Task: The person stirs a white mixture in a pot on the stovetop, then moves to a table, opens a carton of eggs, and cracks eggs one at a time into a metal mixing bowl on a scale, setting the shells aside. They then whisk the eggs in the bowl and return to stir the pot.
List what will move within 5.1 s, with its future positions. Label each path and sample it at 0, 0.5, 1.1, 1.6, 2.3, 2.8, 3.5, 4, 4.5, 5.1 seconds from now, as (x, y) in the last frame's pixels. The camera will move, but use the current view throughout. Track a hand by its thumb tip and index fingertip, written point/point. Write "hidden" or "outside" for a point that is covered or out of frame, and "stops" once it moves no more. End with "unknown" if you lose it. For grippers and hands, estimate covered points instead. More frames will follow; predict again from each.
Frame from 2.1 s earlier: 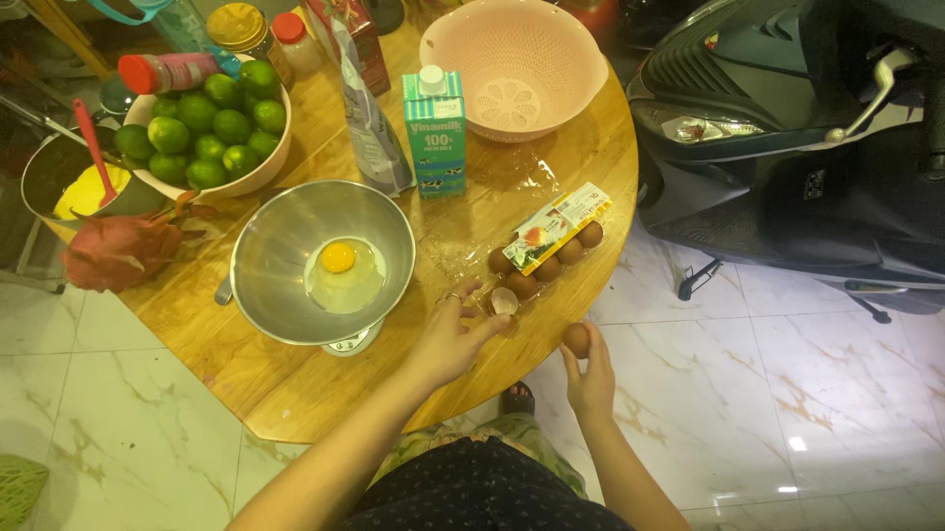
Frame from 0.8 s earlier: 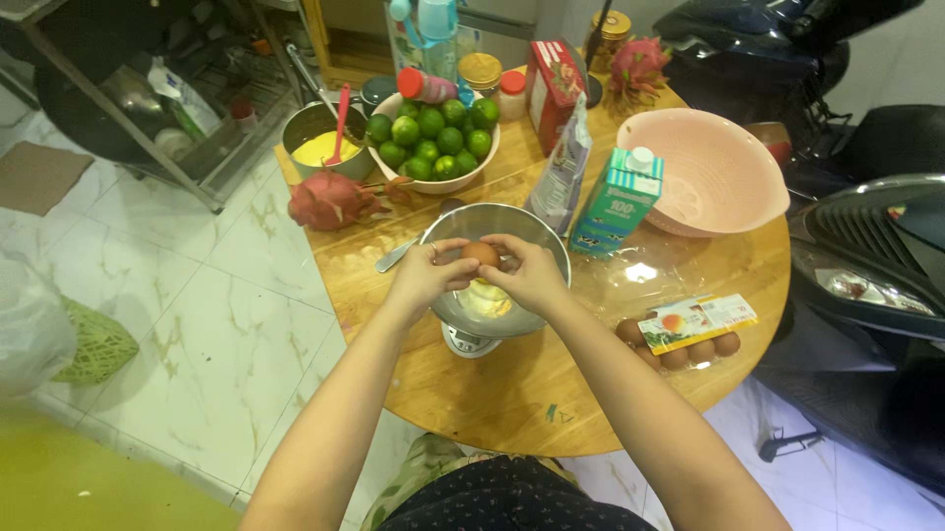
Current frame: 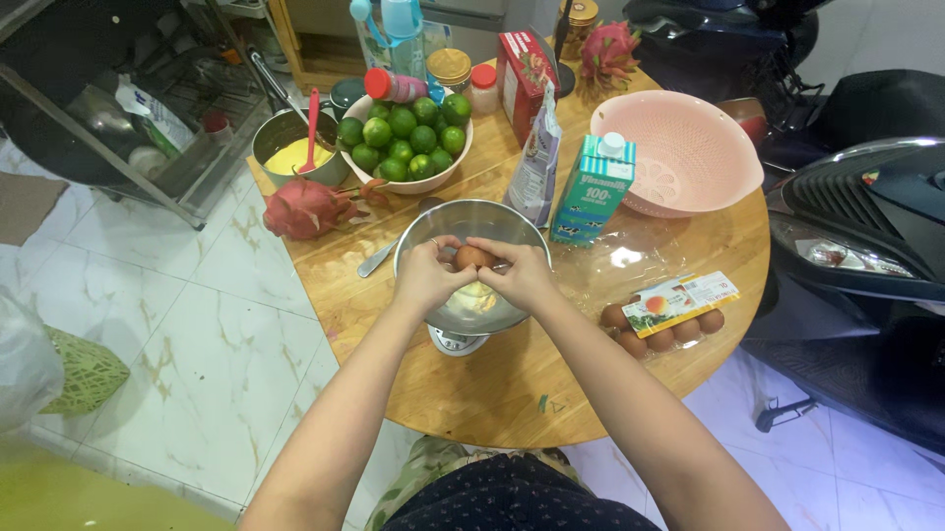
brown egg: (472, 260) (458, 249) (475, 241) (591, 306) (584, 329) (586, 331) (590, 332) (595, 335) stops
brown egg: (614, 316) hidden hidden hidden (603, 320) (606, 320) (658, 309) (689, 430) (689, 409) (461, 253)
left hand: (476, 270)/(458, 247) (447, 262)/(456, 233) (454, 243)/(455, 236) (585, 320)/(576, 299) (588, 341)/(571, 318) (588, 327)/(563, 311) (597, 324)/(580, 311) (620, 336)/(604, 313) (596, 330)/(589, 305) (446, 257)/(447, 237)
right hand: (477, 272)/(471, 241) (492, 269)/(469, 242) (501, 235)/(493, 215) (653, 302)/(657, 293) (614, 337)/(615, 320) (620, 342)/(621, 315) (656, 328)/(664, 291) (669, 436)/(704, 418) (669, 412)/(706, 394) (469, 257)/(459, 237)

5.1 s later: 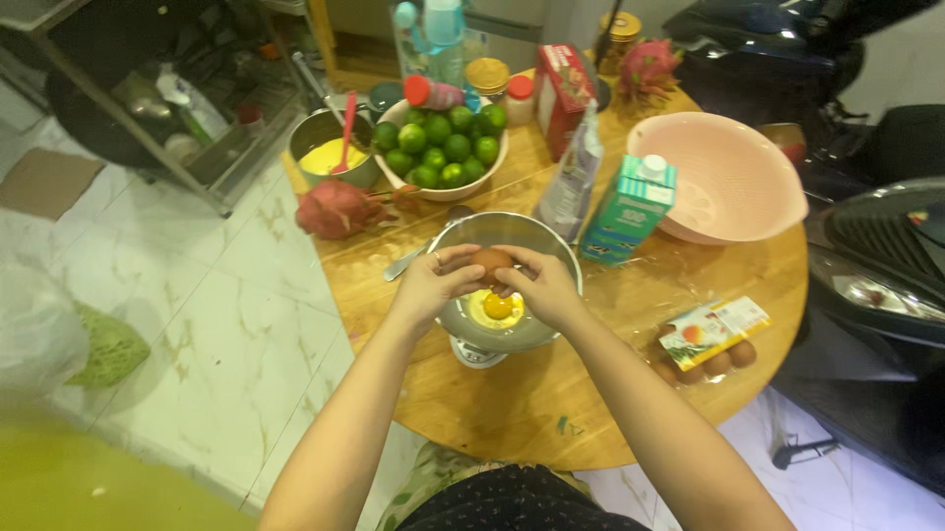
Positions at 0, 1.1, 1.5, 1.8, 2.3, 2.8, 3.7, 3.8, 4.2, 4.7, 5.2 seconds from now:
brown egg: (492, 265) (500, 268) (488, 247) (473, 272) (524, 275) (637, 340) (644, 352) stops
brown egg: (654, 382) (654, 382) (654, 382) (654, 382) (654, 382) (654, 382) (693, 400) (709, 434) (694, 448) (648, 366) (486, 266)
left hand: (477, 268)/(478, 248) (499, 281)/(484, 255) (472, 267)/(492, 244) (465, 285)/(474, 261) (509, 287)/(494, 266) (628, 354)/(608, 333) (602, 364)/(589, 351) (600, 366)/(587, 352) (620, 379)/(612, 364) (618, 376)/(628, 337) (481, 269)/(478, 249)
right hand: (500, 270)/(490, 248) (506, 284)/(499, 253) (530, 262)/(524, 226) (523, 293)/(528, 269) (539, 284)/(550, 245) (672, 410)/(667, 372) (689, 427)/(708, 386) (702, 440)/(717, 415) (676, 456)/(710, 439) (655, 374)/(660, 350) (495, 279)/(491, 250)

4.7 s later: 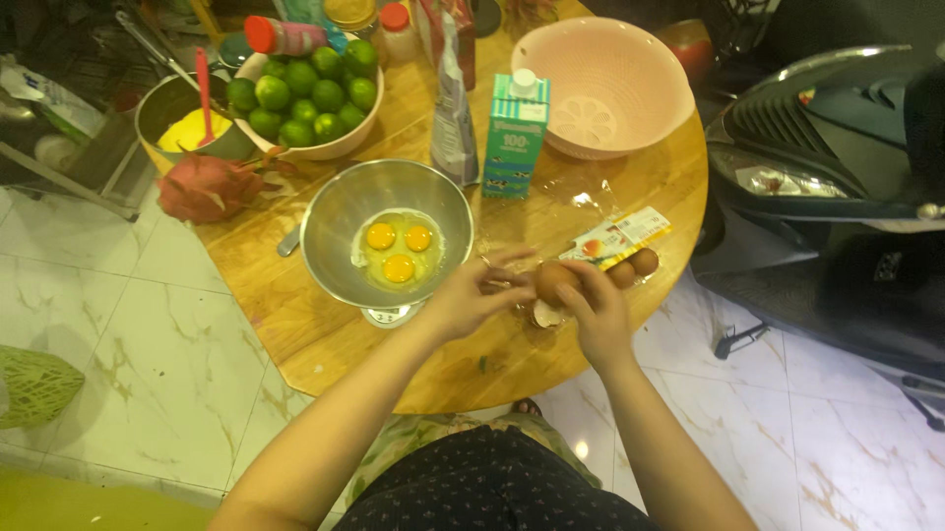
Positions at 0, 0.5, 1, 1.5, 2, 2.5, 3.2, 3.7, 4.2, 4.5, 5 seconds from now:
clear plastic egg carton with paper label: (604, 255) (604, 255) (604, 255) (604, 255) (604, 255) (604, 255) (600, 260) (562, 258) (559, 249) (549, 248) (563, 255)
brown egg: (555, 282) (373, 212) (368, 217) (369, 216) (344, 206) (467, 224) (592, 322) (563, 298) stops
brown egg: (591, 283) (591, 283) (591, 283) (591, 283) (591, 283) (591, 283) (591, 283) (591, 283) (591, 283) (583, 284) (625, 352)
left hand: (521, 296)/(529, 257) (367, 215)/(365, 195) (377, 225)/(365, 204) (371, 233)/(367, 204) (361, 220)/(343, 187) (450, 237)/(453, 213) (586, 277)/(581, 236) (510, 230)/(491, 221) (532, 251)/(514, 207) (547, 271)/(535, 234) (555, 274)/(550, 236)
right hand: (560, 288)/(564, 264) (387, 224)/(379, 194) (376, 230)/(369, 200) (403, 234)/(376, 202) (414, 218)/(421, 186) (471, 250)/(466, 210) (572, 332)/(593, 299) (582, 299)/(579, 263) (577, 306)/(576, 268) (577, 304)/(573, 269) (626, 350)/(626, 336)

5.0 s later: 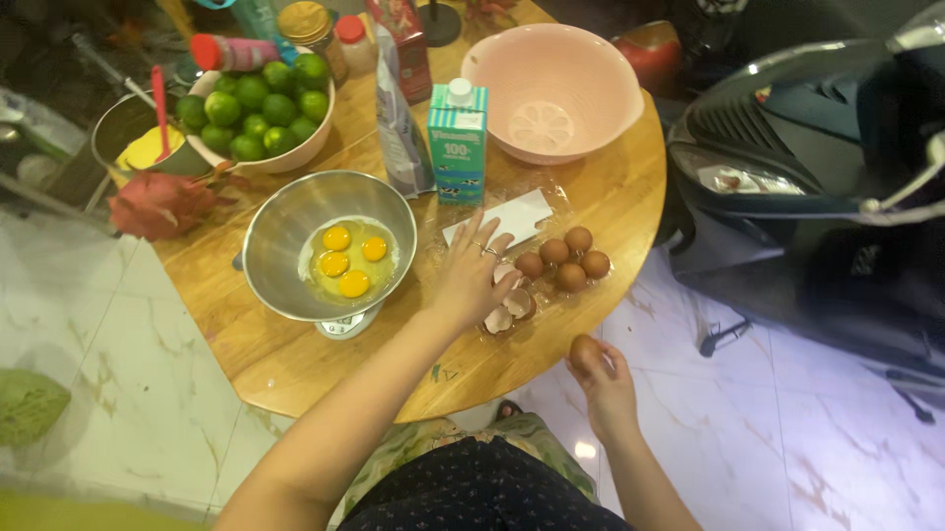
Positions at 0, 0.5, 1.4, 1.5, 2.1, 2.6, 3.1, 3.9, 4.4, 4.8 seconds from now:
brown egg: (586, 353) (573, 365) (341, 229) (317, 225) (315, 228) (328, 229) (297, 209) (331, 218) (485, 265) (536, 284)
left hand: (515, 276)/(509, 238) (507, 270)/(502, 229) (346, 228)/(349, 206) (328, 223)/(329, 207) (335, 224)/(330, 215) (343, 241)/(332, 222) (323, 228)/(313, 191) (341, 225)/(326, 201) (503, 284)/(495, 252) (547, 314)/(539, 274)
right hand: (593, 350)/(595, 336) (562, 370)/(593, 348) (371, 214)/(366, 210) (346, 230)/(349, 210) (343, 232)/(343, 208) (359, 242)/(344, 213) (354, 223)/(321, 192) (372, 219)/(364, 202) (539, 235)/(549, 210) (549, 264)/(526, 242)

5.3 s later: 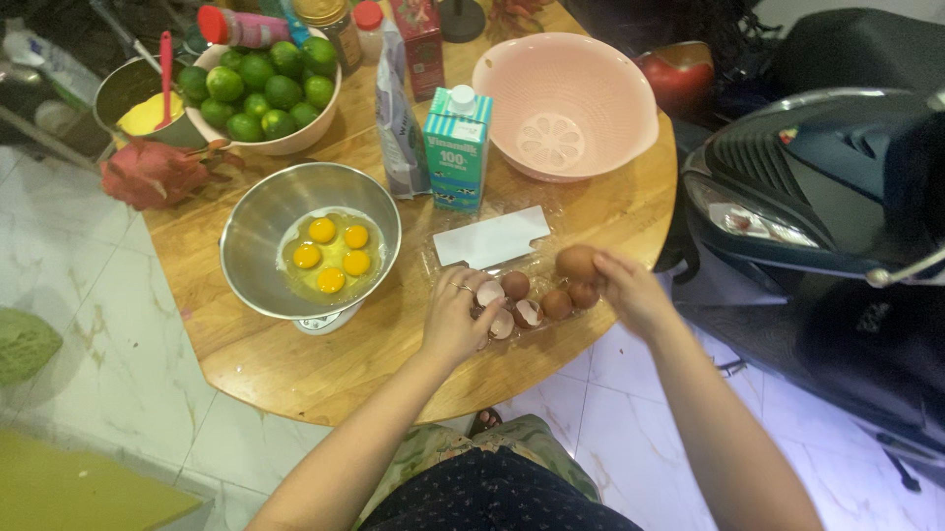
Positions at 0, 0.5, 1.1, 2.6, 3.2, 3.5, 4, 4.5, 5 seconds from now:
brown egg: (577, 264) (566, 389) (559, 371) (336, 238) (325, 232) (323, 236) (291, 204) (326, 200) (454, 238)
left hand: (499, 302)/(487, 279) (505, 314)/(502, 289) (478, 303)/(483, 282) (345, 246)/(336, 228) (336, 244)/(329, 221) (324, 248)/(325, 218) (279, 223)/(294, 202) (314, 222)/(321, 196) (455, 257)/(449, 224)
right hand: (596, 254)/(577, 247) (555, 399)/(586, 376) (548, 381)/(584, 356) (346, 251)/(342, 219) (336, 246)/(330, 214) (357, 248)/(338, 218) (378, 253)/(355, 210) (346, 197)/(339, 178) (584, 230)/(591, 207)

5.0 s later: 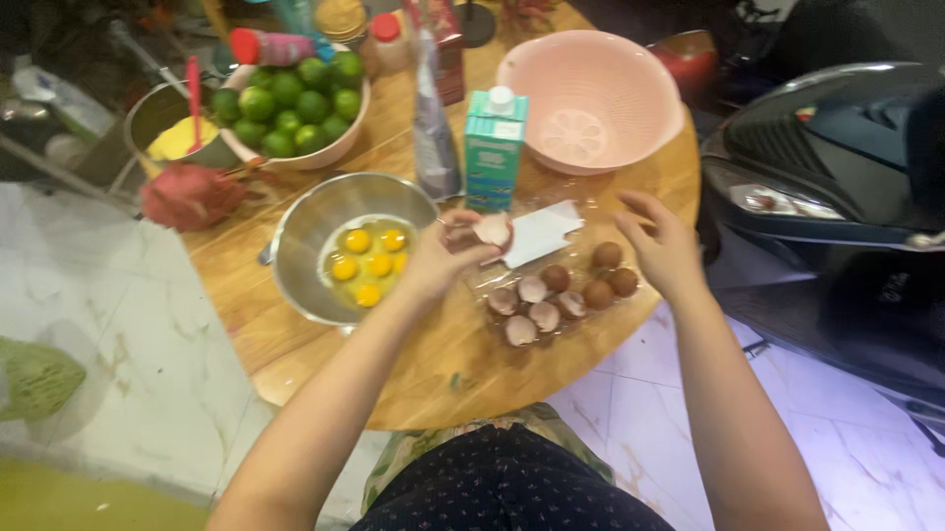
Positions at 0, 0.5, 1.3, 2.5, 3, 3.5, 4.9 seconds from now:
brown egg: (492, 232) (571, 261) (580, 264) stops
brown egg: (623, 280) (616, 287) (627, 350) (527, 311) (533, 287) (538, 274) (535, 293)
brown egg: (607, 257) (607, 257) (607, 257) (604, 257) (640, 250) (612, 286) (600, 287)
left hand: (492, 251)/(482, 219) (578, 277)/(561, 248) (564, 270)/(551, 254) (517, 279)/(535, 295) (523, 271)/(539, 270) (503, 250)/(542, 257) (480, 261)/(543, 266)
right hand: (618, 215)/(622, 193) (609, 312)/(612, 277) (627, 359)/(627, 337) (616, 275)/(592, 236) (637, 274)/(638, 227) (603, 304)/(604, 264) (618, 275)/(592, 274)

